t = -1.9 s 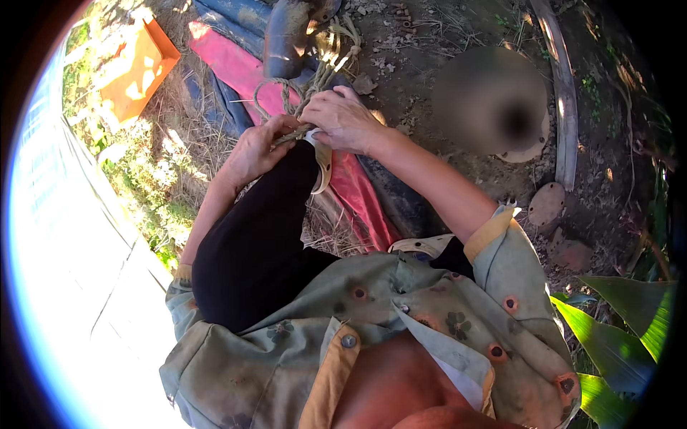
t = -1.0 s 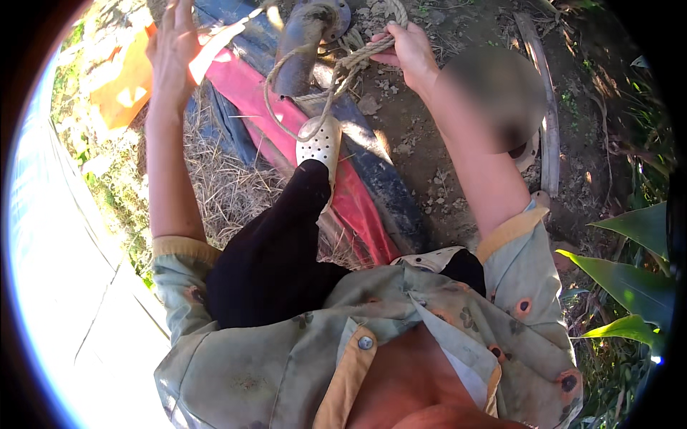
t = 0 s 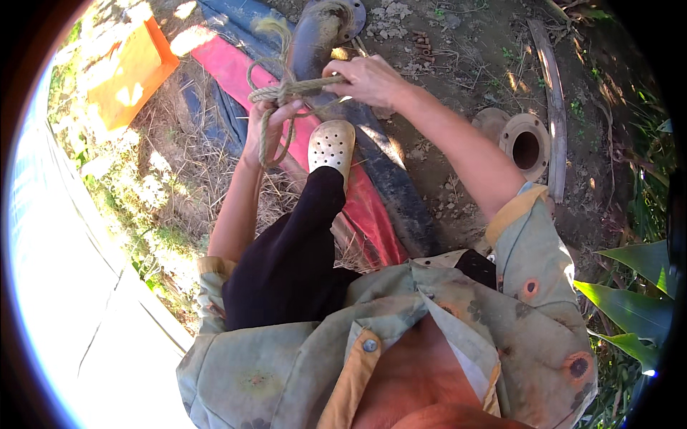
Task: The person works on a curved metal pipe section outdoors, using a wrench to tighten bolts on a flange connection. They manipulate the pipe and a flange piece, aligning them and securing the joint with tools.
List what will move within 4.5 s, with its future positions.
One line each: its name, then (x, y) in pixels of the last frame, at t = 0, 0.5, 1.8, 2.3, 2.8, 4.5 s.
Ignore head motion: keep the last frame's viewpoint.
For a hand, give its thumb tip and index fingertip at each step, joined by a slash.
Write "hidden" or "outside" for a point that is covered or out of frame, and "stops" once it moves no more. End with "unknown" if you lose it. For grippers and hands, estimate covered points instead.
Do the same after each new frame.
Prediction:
beige twisted rope: (286, 92) (253, 110) (343, 23) (442, 24) (430, 2) outside
curved metal pipe with flange: (317, 38) (317, 38) (317, 38) (317, 38) (321, 44) (510, 163)
left hand: (298, 101)/(300, 93) (247, 101)/(270, 98) (278, 81)/(268, 61) outside outside/(340, 1) (488, 58)/(472, 81)
right hand: (337, 83)/(332, 75) (290, 74)/(265, 45) unknown

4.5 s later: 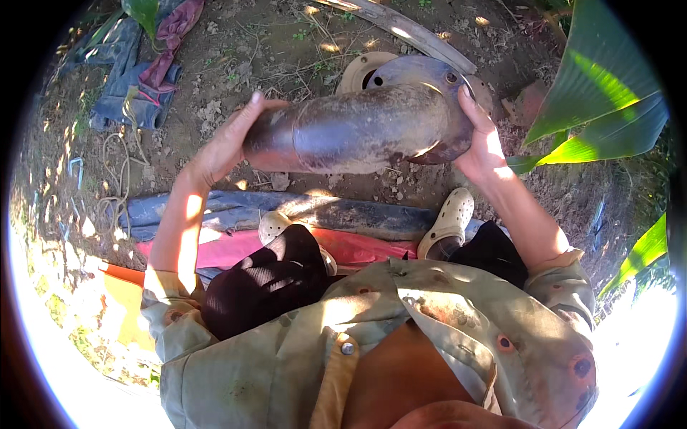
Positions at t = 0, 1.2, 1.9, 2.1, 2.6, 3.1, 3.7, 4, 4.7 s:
curved metal pipe with flange: (370, 127) (346, 63) (352, 56) (355, 57) (357, 68) (347, 67) stops
left hand: (257, 97)/(283, 111) (274, 15)/(281, 5) (270, 15)/(278, 25) (270, 14)/(282, 21) (253, 17)/(260, 23) (253, 19)/(264, 25) (259, 19)/(271, 29) stops
right hand: (462, 88)/(437, 82) (432, 84)/(415, 80) (433, 80)/(417, 69) (434, 82)/(418, 71) (427, 79)/(411, 73) (425, 81)/(410, 74) (423, 83)/(412, 75) stops

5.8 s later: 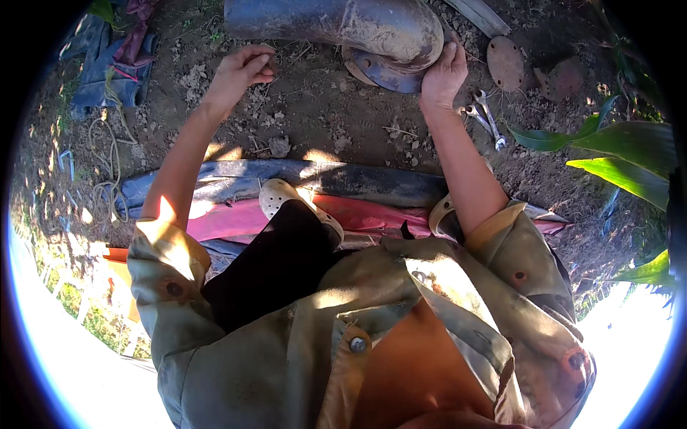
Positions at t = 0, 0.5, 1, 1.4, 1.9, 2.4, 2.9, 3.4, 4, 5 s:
curved metal pipe with flange: (360, 24) (354, 20) (360, 21) (358, 17) (331, 13) outside outside (412, 13) (415, 23) (399, 12)
rusty bolt with nut: hidden hidden hidden hidden hidden hidden (268, 59) (375, 78) (417, 93) outside
left hand: (266, 57)/(271, 53) (338, 52)/(347, 51) (340, 67)/(348, 64) (345, 64)/(358, 59) (358, 68)/(353, 61) (376, 64)/(371, 52) (406, 69)/(395, 54) (386, 66)/(382, 53) (383, 62)/(375, 51) (375, 61)/(378, 51)
right hand: (452, 44)/(446, 33) (447, 40)/(440, 29) (445, 39)/(441, 28) (444, 39)/(442, 28) (433, 38)/(433, 24) (267, 92)/(262, 82) (264, 58)/(264, 48) (370, 87)/(369, 66) (419, 100)/(406, 80) outside

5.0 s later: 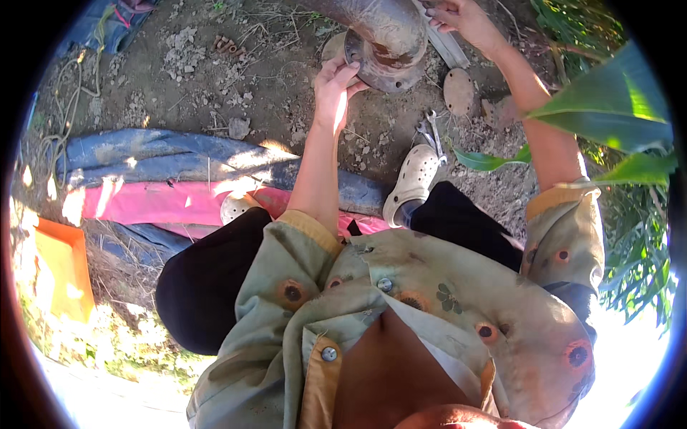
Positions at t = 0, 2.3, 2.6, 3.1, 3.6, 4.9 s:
curved metal pipe with flange: (384, 24) (361, 4) stops
rusty bolt with nut: (427, 15) (347, 56) stops
left hand: (353, 58)/(355, 53) (346, 65)/(341, 60) stops
right hand: (431, 11)/outside (353, 36)/(335, 51) (356, 35)/(343, 49) (355, 49)/(341, 59) (355, 50)/(348, 66) (356, 51)/(346, 67)

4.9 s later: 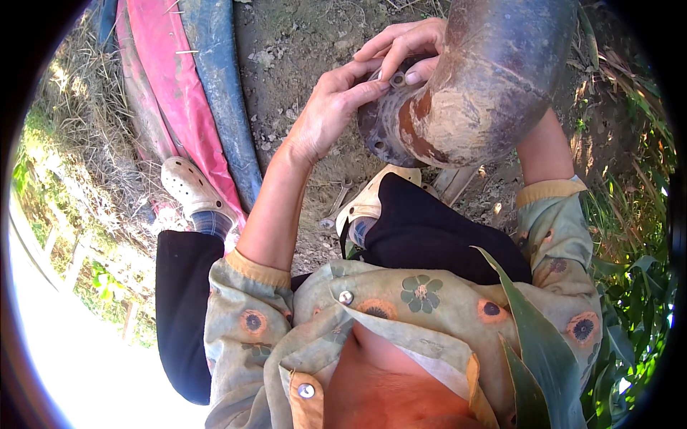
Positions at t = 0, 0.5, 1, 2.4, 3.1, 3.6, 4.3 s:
curved metal pipe with flange: (492, 84) (492, 84) (491, 84) (505, 93) (516, 85) (519, 73) (524, 68)
left hand: (383, 84)/(390, 69) (384, 84)/(390, 71) (378, 83)/(391, 68) (408, 79)/(423, 62) (415, 79)/(424, 61) (414, 80)/(426, 64) (415, 93)/(425, 67)
right hand: (413, 86)/(382, 81) (411, 87)/(377, 82) (407, 88)/(374, 80) (423, 76)/(432, 60) (428, 82)/(430, 62) (428, 76)/(439, 70) (423, 79)/(443, 74)

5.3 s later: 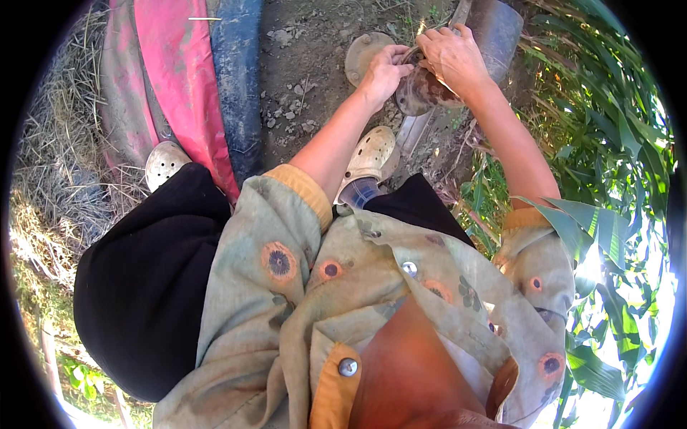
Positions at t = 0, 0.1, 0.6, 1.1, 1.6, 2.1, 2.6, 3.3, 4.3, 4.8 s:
right hand: (422, 52)/(427, 43) (429, 60)/(437, 52) (427, 61)/(436, 56) (430, 56)/(432, 50) (421, 57)/(428, 51) (426, 59)/(432, 54) (422, 55)/(429, 48) (424, 51)/(430, 47) (428, 53)/(430, 47) (424, 56)/(424, 48)

